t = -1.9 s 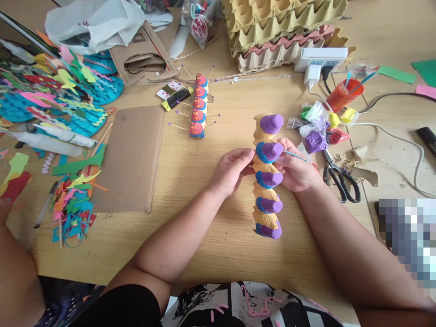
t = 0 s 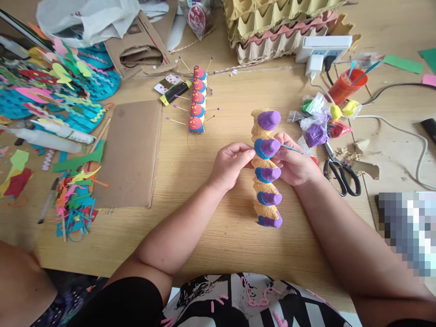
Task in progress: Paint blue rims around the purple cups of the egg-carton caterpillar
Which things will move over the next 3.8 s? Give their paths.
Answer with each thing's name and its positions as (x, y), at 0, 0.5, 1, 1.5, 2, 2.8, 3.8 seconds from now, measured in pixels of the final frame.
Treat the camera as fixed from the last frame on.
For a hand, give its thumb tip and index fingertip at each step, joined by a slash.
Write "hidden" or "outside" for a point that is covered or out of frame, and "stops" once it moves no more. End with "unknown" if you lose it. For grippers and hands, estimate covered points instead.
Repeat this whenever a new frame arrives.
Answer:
purple and yellow egg-carton caterpillar: (267, 171) (268, 170) (265, 170) (269, 170) (263, 169) (249, 173) (250, 175)
left hand: (260, 149)/(253, 155) (258, 148)/(255, 151) (259, 146)/(254, 151) (261, 150)/(258, 152) (257, 144)/(257, 147) (243, 133)/(260, 141) (247, 135)/(264, 147)

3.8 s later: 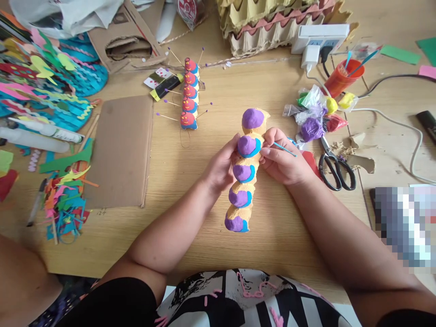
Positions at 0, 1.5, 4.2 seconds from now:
thin blue craft tool: (284, 149) (288, 149) (273, 153)
left hand: (240, 130)/(259, 142) (245, 134)/(257, 143) (231, 122)/(242, 145)
right hand: (260, 150)/(270, 146) (263, 146)/(274, 145) (248, 157)/(260, 158)

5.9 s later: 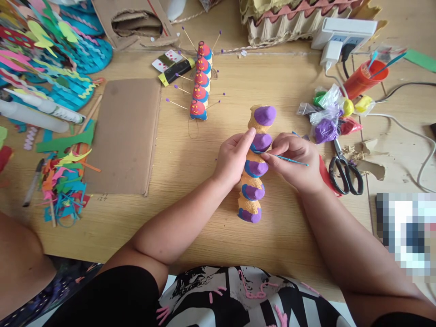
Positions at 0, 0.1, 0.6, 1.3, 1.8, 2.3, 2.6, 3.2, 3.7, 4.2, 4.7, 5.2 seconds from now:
left hand: (255, 122)/(260, 143) (255, 122)/(259, 143) (255, 120)/(254, 144) (256, 123)/(253, 144) (256, 124)/(253, 144) (251, 117)/(254, 145) (246, 114)/(250, 144) (251, 117)/(249, 144) (251, 116)/(252, 142) (253, 118)/(252, 142) (254, 121)/(247, 148) (257, 125)/(246, 151)
right hand: (259, 156)/(270, 160) (261, 155)/(271, 160) (260, 157)/(272, 161) (259, 158)/(271, 161) (258, 158)/(270, 160) (267, 157)/(280, 158) (264, 158)/(275, 158) (261, 160)/(273, 158) (262, 160)/(273, 160) (264, 158)/(277, 158) (261, 159)/(272, 161) (260, 159)/(269, 160)

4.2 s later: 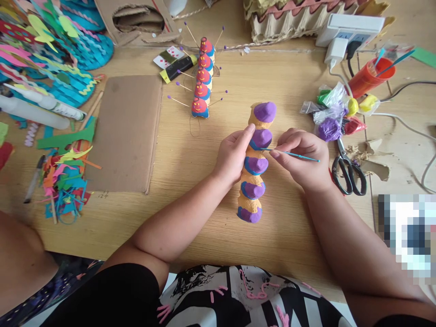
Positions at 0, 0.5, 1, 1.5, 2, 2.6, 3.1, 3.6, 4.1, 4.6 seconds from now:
thin blue craft tool: (292, 154) (290, 158) (289, 159) (288, 158) (288, 157) (288, 157) (288, 156) (290, 158) (292, 154) (306, 150)
left hand: (256, 116)/(254, 141) (257, 119)/(249, 146) (260, 123)/(248, 149) (263, 125)/(255, 145) (262, 125)/(254, 146) (262, 125)/(254, 146) (264, 124)/(253, 143) (263, 125)/(254, 143) (259, 121)/(253, 145) unknown
right hand: (267, 157)/(280, 157) (263, 157)/(274, 160) (262, 158)/(271, 160) (263, 159)/(271, 160) (262, 158)/(271, 158) (262, 158)/(271, 159) (261, 155)/(273, 157) (262, 158)/(274, 160) (269, 153)/(280, 155) (285, 132)/(276, 144)

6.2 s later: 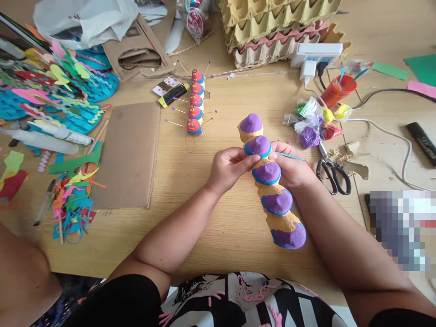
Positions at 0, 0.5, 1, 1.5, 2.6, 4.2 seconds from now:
left hand: (259, 156)/(252, 166) (252, 148)/(250, 159) (264, 162)/(235, 142) (262, 159)/(238, 139) (260, 161)/(254, 137) (261, 160)/(252, 138)

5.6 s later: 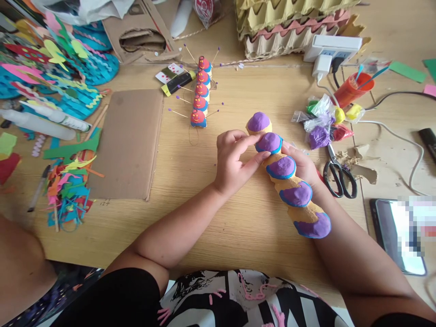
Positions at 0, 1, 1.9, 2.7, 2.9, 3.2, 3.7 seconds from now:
purple and yellow egg-carton caterpillar: (283, 172) (266, 165) (254, 173) (251, 182) stops
thin blue craft tool: hidden (299, 155) (284, 158) (281, 150) (277, 151) (281, 148) (317, 142)
small bag of blue clay: hidden hidden (291, 142) (283, 141) (281, 141) (278, 141) (289, 137)
left hand: (268, 152)/(261, 134) (252, 132)/(250, 135) (247, 140)/(255, 141) (229, 135)/(232, 132) (227, 135)/(228, 131) (228, 137)/(230, 132) (265, 157)/(260, 146)

